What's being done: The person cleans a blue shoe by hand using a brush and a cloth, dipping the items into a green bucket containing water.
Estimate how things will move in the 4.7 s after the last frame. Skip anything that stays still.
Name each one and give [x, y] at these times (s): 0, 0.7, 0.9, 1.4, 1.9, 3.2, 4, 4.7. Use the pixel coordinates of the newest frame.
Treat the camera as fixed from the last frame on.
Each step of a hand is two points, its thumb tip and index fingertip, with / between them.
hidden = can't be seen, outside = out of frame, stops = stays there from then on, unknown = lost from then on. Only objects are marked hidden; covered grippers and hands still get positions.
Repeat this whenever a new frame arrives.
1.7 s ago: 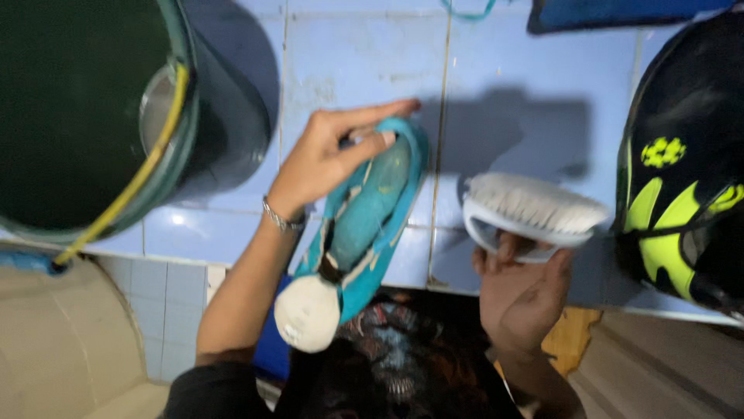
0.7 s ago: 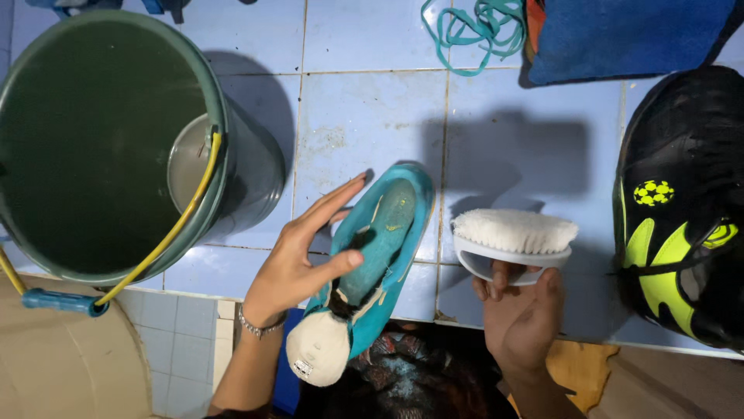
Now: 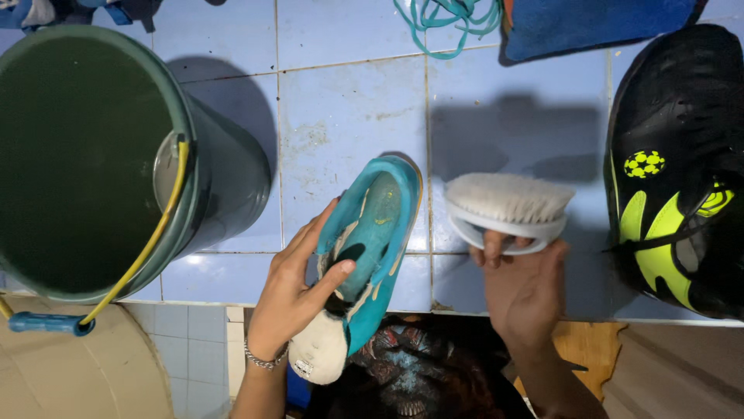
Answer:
teal shoe with white tongue: [360, 262] [365, 270] [369, 273] [371, 273] [373, 265] [386, 264] [383, 269] [389, 302]
white scrub brush: [507, 211] [445, 163] [420, 177] [396, 185] [399, 177] [435, 168] [352, 208] [349, 253]
left hand: [352, 268]/[338, 208] [347, 268]/[329, 204] [346, 274]/[324, 205] [351, 277]/[340, 209] [348, 275]/[342, 206] [353, 266]/[346, 204] [349, 262]/[350, 265] [364, 284]/[363, 248]
right hand: [568, 258]/[518, 257] [408, 216]/[438, 180] [403, 214]/[414, 200] [369, 214]/[391, 171] [365, 205]/[388, 164] [394, 215]/[408, 175] [348, 261]/[338, 216] [335, 256]/[350, 267]

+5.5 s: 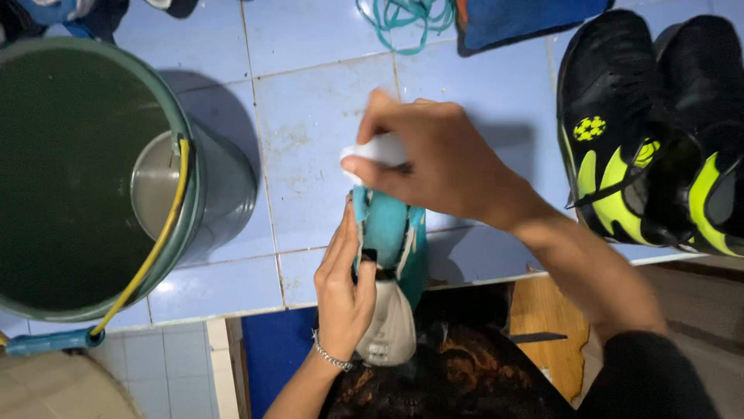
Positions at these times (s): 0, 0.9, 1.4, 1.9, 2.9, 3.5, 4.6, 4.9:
teal shoe with white tongue: [386, 244] [379, 241] [386, 249] [385, 254] [385, 265] [383, 294] [379, 262] [378, 289]
white scrub brush: [377, 155] [397, 249] [389, 175] [362, 163] [363, 172] [343, 217] [363, 174] [350, 237]
left hand: [360, 266]/[351, 214] [357, 256]/[352, 199] [368, 254]/[354, 216] [358, 261]/[352, 210] [353, 263]/[346, 226] [349, 278]/[343, 258] [347, 267]/[349, 244] [350, 266]/[348, 250]
right hand: [354, 170]/[369, 154] [399, 242]/[393, 230] [358, 192]/[393, 194] [331, 198]/[347, 176] [369, 194]/[351, 179] [349, 214]/[348, 208] [356, 217]/[347, 190] [367, 221]/[349, 196]

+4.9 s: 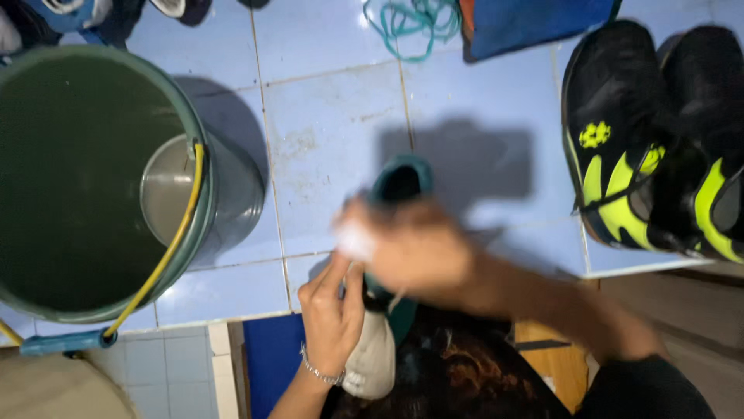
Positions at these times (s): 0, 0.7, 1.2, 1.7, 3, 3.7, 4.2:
teal shoe with white tongue: [384, 291] [378, 288] [381, 282] [389, 264] [392, 265] [391, 269] [388, 282]
white scrub brush: [356, 239] [352, 243] [364, 225] [383, 182] [358, 237] [353, 253] [372, 238]
left hand: [355, 268]/[353, 252] [351, 250]/[345, 269] [342, 265]/[342, 275] [357, 249]/[353, 271] [351, 260]/[342, 282] [345, 269]/[337, 290] [348, 266]/[350, 283]
right hand: [373, 223]/[355, 198] [363, 232]/[354, 208] [347, 242]/[364, 214] [376, 226]/[371, 201] [355, 243]/[361, 216] [355, 248]/[365, 232] [356, 247]/[365, 233]

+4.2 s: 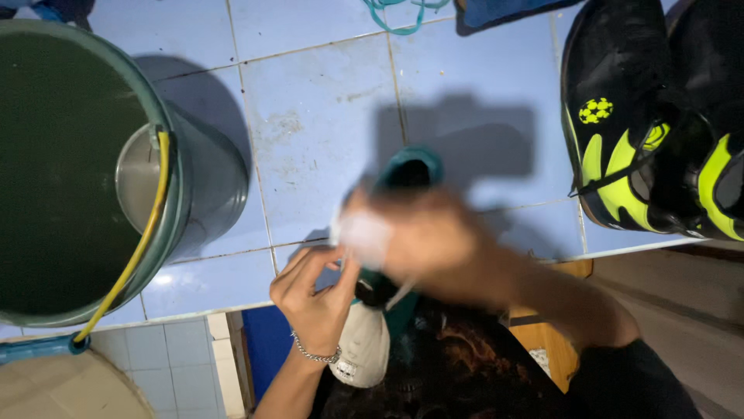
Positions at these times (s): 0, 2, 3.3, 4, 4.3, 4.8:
teal shoe with white tongue: [381, 277] [385, 268] [390, 258] [390, 255] [383, 255] [379, 245]
white scrub brush: [362, 234] [355, 240] [359, 245] [394, 188] [375, 197] [371, 162]
left hand: [340, 262]/[342, 279] [340, 262]/[339, 275] [346, 255]/[347, 270] [363, 241]/[354, 258] [354, 243]/[348, 253] [346, 231]/[339, 248]
right hand: [345, 244]/[355, 229] [341, 243]/[362, 225] [357, 253]/[356, 243] [387, 227]/[375, 186] [358, 217]/[368, 199] [352, 185]/[369, 172]

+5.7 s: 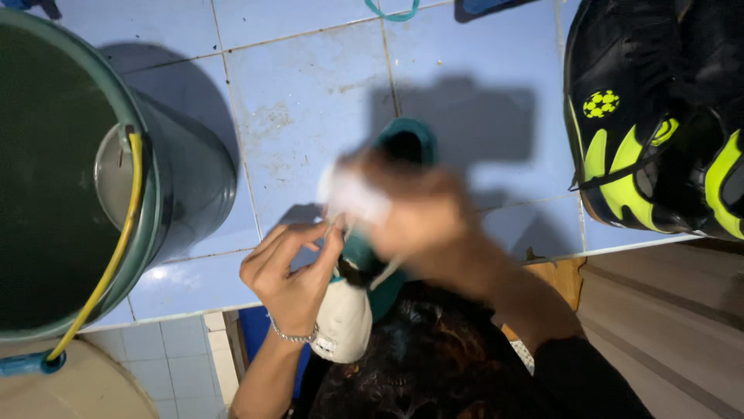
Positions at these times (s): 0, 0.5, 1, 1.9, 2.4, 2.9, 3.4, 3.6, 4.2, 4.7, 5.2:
white scrub brush: [352, 194] [353, 197] [357, 200] [361, 196] [365, 198] [371, 198] [368, 202] [382, 180] [348, 219] [358, 218] [357, 216]
left hand: [328, 231]/[329, 245] [331, 228]/[339, 238] [328, 232]/[336, 244] [334, 227]/[335, 237] [337, 226]/[337, 235] [337, 232]/[338, 240] [336, 225]/[340, 239] stops
right hand: [328, 214]/[340, 182] [334, 213]/[349, 179] [341, 216]/[343, 180] [347, 202]/[364, 168] [364, 202]/[353, 180] [369, 206]/[372, 176] [371, 205]/[365, 175] [358, 200]/[369, 180] [357, 237]/[346, 204] [367, 226]/[359, 201] [360, 224]/[354, 200]

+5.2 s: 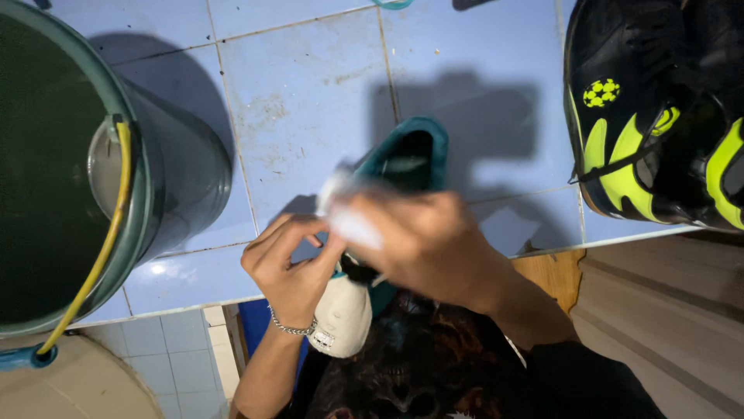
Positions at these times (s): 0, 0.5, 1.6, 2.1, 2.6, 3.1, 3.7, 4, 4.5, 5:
white scrub brush: [351, 212] [368, 198] [374, 197] [372, 197] [372, 192] [373, 191] [383, 169] [366, 203] [365, 201] [359, 207]
right hand: [355, 220]/[349, 195] [370, 218]/[352, 201] [353, 220]/[367, 179] [352, 219]/[356, 189] [354, 216]/[349, 187] [358, 218]/[350, 190] [352, 203]/[371, 173] [350, 214]/[360, 179] [353, 215]/[358, 176] [360, 208]/[354, 179]

